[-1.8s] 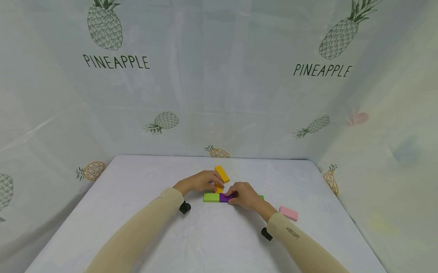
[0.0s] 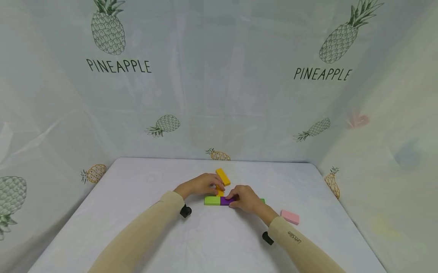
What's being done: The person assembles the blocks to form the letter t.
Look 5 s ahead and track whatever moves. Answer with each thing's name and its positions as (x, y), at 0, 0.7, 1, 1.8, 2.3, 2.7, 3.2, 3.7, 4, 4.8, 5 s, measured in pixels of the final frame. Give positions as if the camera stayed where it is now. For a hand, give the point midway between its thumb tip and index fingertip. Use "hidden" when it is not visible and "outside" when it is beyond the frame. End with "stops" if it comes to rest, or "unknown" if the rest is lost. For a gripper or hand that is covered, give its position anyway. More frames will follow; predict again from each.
long yellow block: (223, 177) (223, 177) (223, 177) (224, 177) (224, 178) (224, 178) (225, 178) (224, 175) (223, 176) (219, 192) (219, 197)
left hand: (222, 195) (224, 188) (226, 180) (228, 179) (229, 180) (228, 181) (229, 181) (227, 178) (226, 178) (222, 197) (221, 202)

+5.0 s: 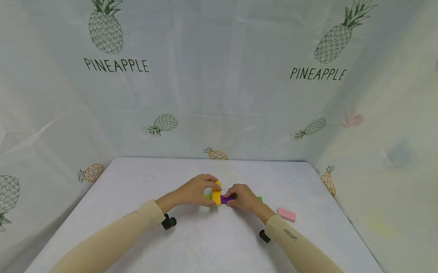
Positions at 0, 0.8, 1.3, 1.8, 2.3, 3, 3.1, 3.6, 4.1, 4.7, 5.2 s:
long yellow block: (216, 196) (214, 216) (216, 218) (216, 222) (217, 221) (217, 220) (217, 219) (218, 218) stops
left hand: (219, 201) (217, 222) (218, 225) (220, 230) (219, 229) (218, 228) (218, 228) (218, 226) stops

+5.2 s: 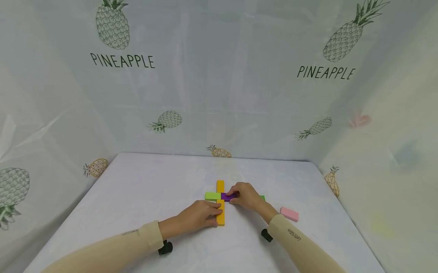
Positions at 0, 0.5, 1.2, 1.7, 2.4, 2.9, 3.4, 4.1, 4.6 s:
green square block: (262, 198) (262, 198) (262, 198) (262, 198) (262, 198) (261, 200) (261, 200) (260, 200) (256, 210)
right hand: (229, 201) (229, 202) (234, 201) (260, 201) (267, 203) (266, 204) (265, 204) (264, 204) (260, 214)

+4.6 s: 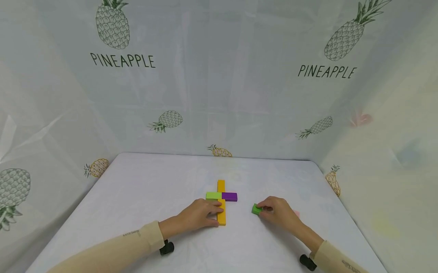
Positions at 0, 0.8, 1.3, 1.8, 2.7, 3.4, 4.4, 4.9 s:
green square block: (257, 209) (246, 224) (240, 230) (232, 232) (228, 232) stops
right hand: (261, 213) (248, 230) (242, 237) (234, 239) (229, 241) (227, 240) stops

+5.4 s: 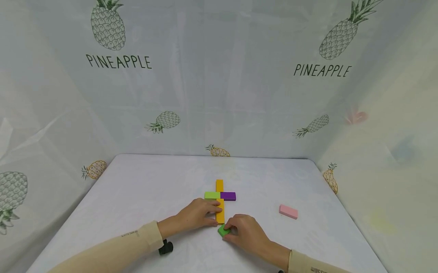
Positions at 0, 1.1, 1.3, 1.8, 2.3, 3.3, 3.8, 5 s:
pink rectangular block: (289, 212) (289, 212) (289, 212) (289, 212) (288, 211) (285, 212) (278, 216) (261, 229)
right hand: (224, 239) (258, 219) (270, 213) (287, 210) (293, 215) (289, 217) (283, 220) (265, 235)

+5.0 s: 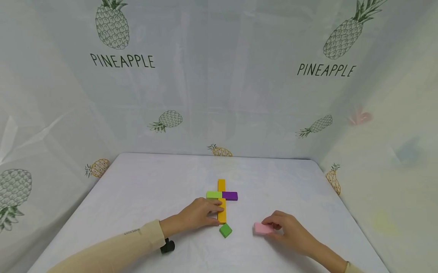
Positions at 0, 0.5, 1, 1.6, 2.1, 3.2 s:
pink rectangular block: (264, 229) (256, 234) (247, 237) (243, 236) stops
right hand: (267, 235) (259, 240) (249, 243) (245, 242) stops

